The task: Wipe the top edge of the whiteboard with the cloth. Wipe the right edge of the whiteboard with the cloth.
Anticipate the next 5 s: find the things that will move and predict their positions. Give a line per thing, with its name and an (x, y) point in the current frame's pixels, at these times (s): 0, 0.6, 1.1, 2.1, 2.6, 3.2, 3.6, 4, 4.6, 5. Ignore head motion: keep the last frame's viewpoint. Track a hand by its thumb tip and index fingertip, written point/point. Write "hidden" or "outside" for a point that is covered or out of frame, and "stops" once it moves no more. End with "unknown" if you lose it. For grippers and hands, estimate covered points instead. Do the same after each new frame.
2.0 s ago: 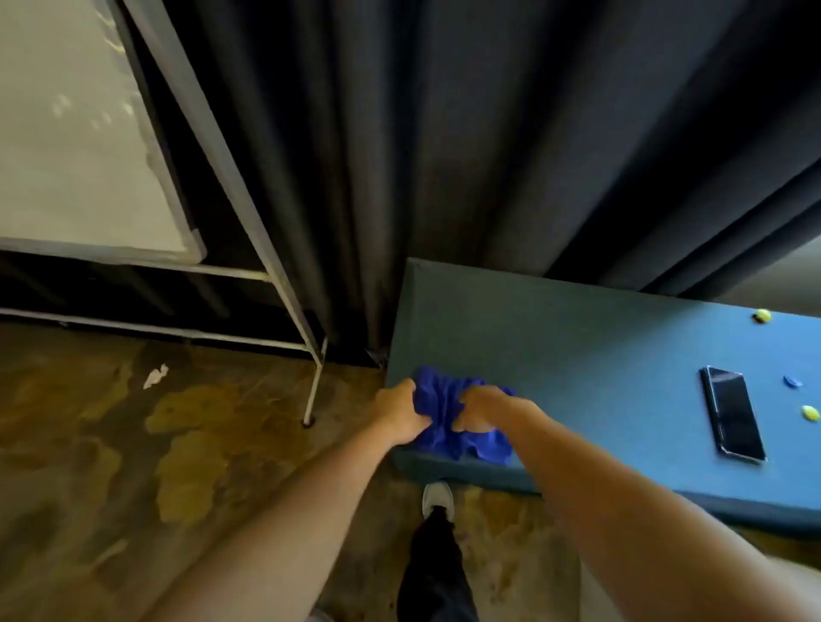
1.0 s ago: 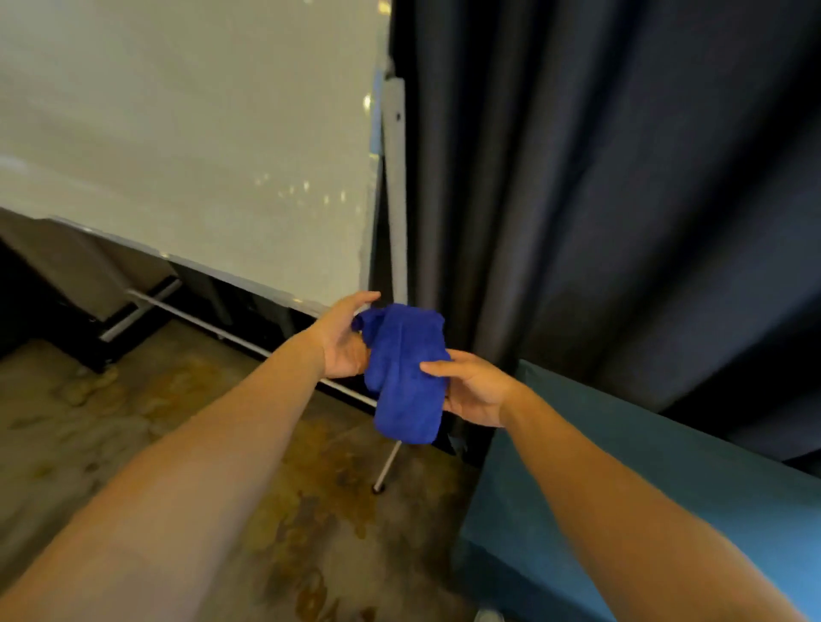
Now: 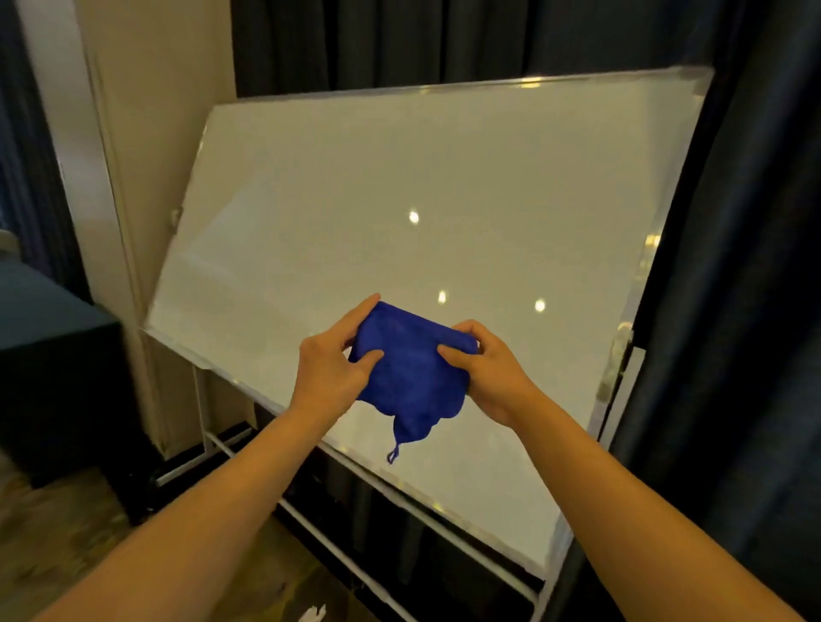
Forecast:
blue cloth: (413, 368) (418, 241) (433, 132) (451, 80) (466, 88) (593, 77) (657, 69) (695, 148) (625, 261) (576, 463)
left hand: (380, 350)/(373, 293) (417, 228)/(419, 233) (413, 107)/(424, 106) (417, 84)/(422, 70) (448, 110)/(445, 75) (522, 117)/(505, 76) (577, 130)/(569, 80) (616, 179)/(628, 118) (606, 220)/(633, 167) (578, 340)/(632, 308)
right hand: (438, 348)/(442, 343) (425, 214)/(424, 211) (465, 128)/(442, 115) (433, 100)/(452, 64) (446, 110)/(457, 82) (563, 98)/(591, 62) (618, 99)/(666, 60) (673, 158)/(668, 179) (599, 271)/(618, 260) (564, 447)/(574, 451)

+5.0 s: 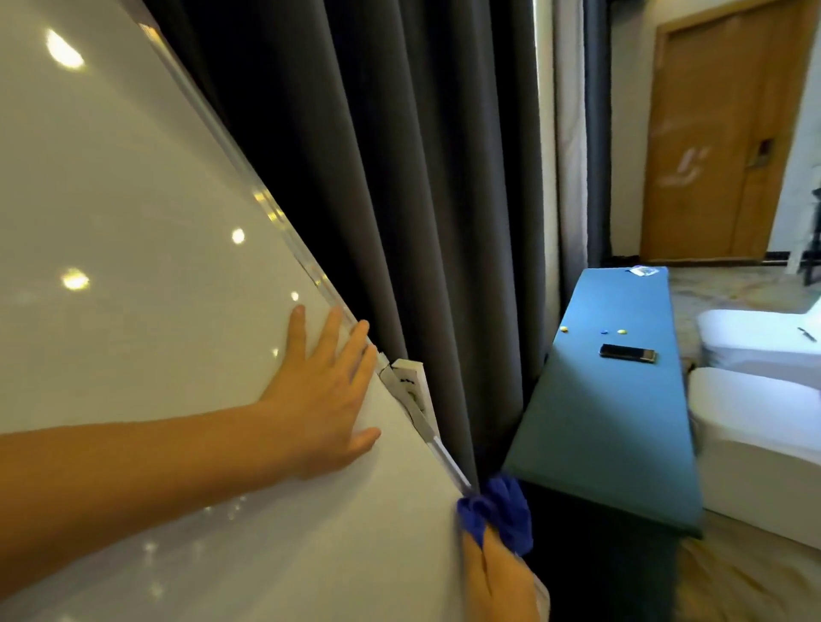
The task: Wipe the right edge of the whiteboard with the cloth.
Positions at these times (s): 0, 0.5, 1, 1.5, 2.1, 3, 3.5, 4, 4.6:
blue cloth: (498, 513) (482, 483) (498, 509) (551, 592) (553, 611) outside hidden hidden hidden
left hand: (385, 423)/(378, 335) (417, 489)/(405, 387) (451, 549)/(446, 445) (479, 615)/(483, 502) outside/(509, 559) outside unknown
right hand: (469, 522)/(476, 510) (420, 515)/(464, 465) (446, 536)/(475, 488) (497, 596)/(522, 556) outside/(532, 603) outside unknown

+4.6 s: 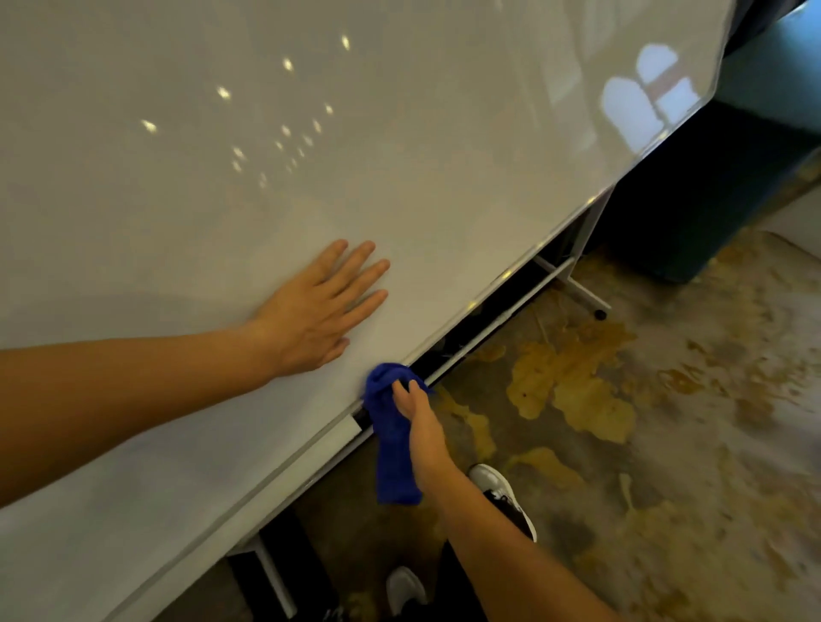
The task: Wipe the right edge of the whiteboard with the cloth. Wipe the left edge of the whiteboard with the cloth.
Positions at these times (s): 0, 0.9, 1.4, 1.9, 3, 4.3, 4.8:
blue cloth: (394, 427) (338, 407) (213, 546) (135, 614) outside outside hidden
left hand: (359, 332)/(393, 279) (229, 514)/(217, 509) (283, 560)/(221, 589) (188, 620)/outside outside outside outside
right hand: (409, 387)/(391, 389) (351, 485)/(293, 473) (253, 557)/(192, 557) (274, 566)/(195, 583) outside outside unknown

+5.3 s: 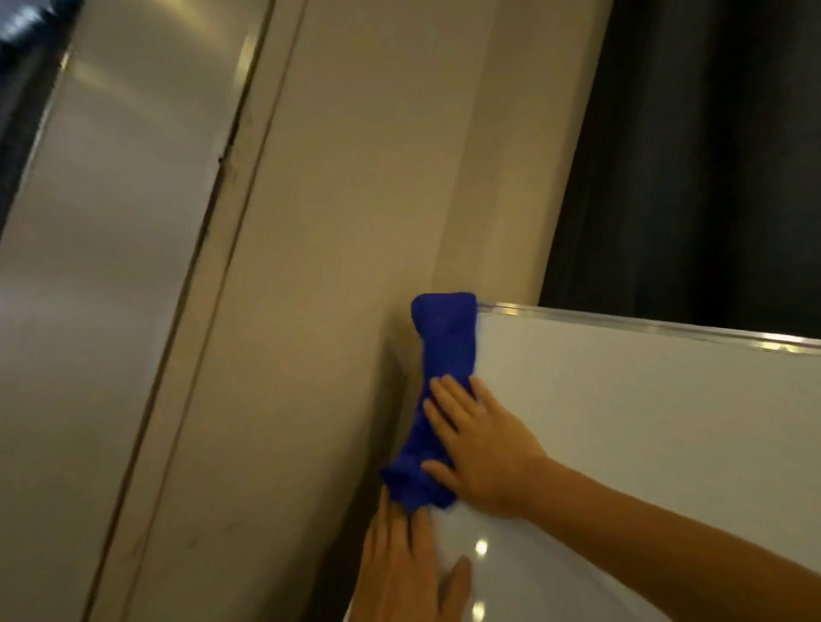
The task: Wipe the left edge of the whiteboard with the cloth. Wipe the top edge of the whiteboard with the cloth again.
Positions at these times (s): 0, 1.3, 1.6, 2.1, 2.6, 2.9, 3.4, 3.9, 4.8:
blue cloth: (437, 391) (523, 307) outside outside outside outside hidden hidden hidden
left hand: (471, 536)/(424, 492) (545, 347)/(510, 298) (625, 361)/(592, 315) outside outside unknown
right hand: (423, 457)/(425, 396) (547, 330)/(541, 299) outside outside outside unknown

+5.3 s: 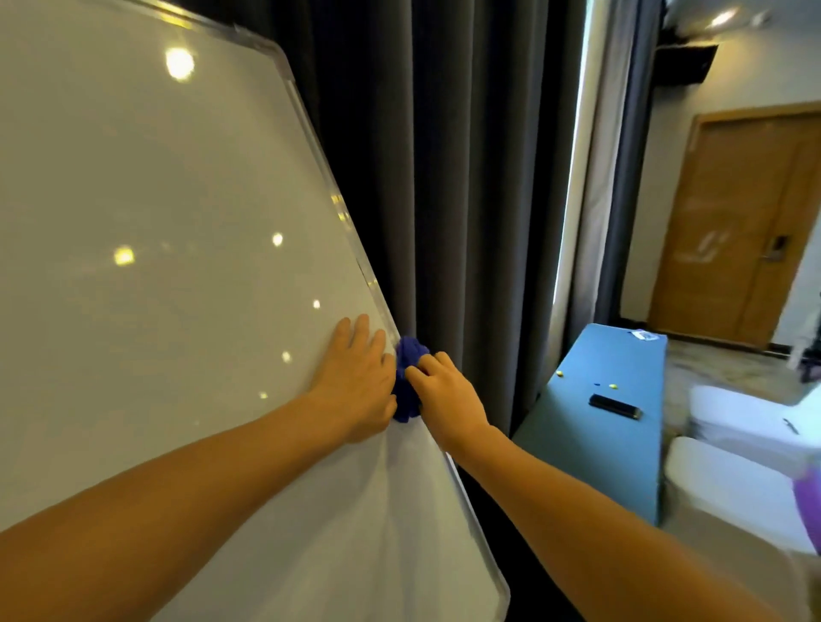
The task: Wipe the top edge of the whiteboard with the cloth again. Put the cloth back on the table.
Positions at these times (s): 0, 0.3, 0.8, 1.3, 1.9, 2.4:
blue cloth: (408, 376) (436, 411) outside (627, 612) (646, 499) (643, 483)
left hand: (399, 388)/(386, 350) (430, 467)/(425, 416) (530, 595)/(506, 547) (606, 537)/(602, 546) (637, 491)/(632, 462) (648, 482)/(634, 486)
right hand: (409, 397)/(406, 378) (453, 465)/(444, 447) outside (637, 531)/(596, 551) (652, 506)/(636, 487) (646, 471)/(629, 469)

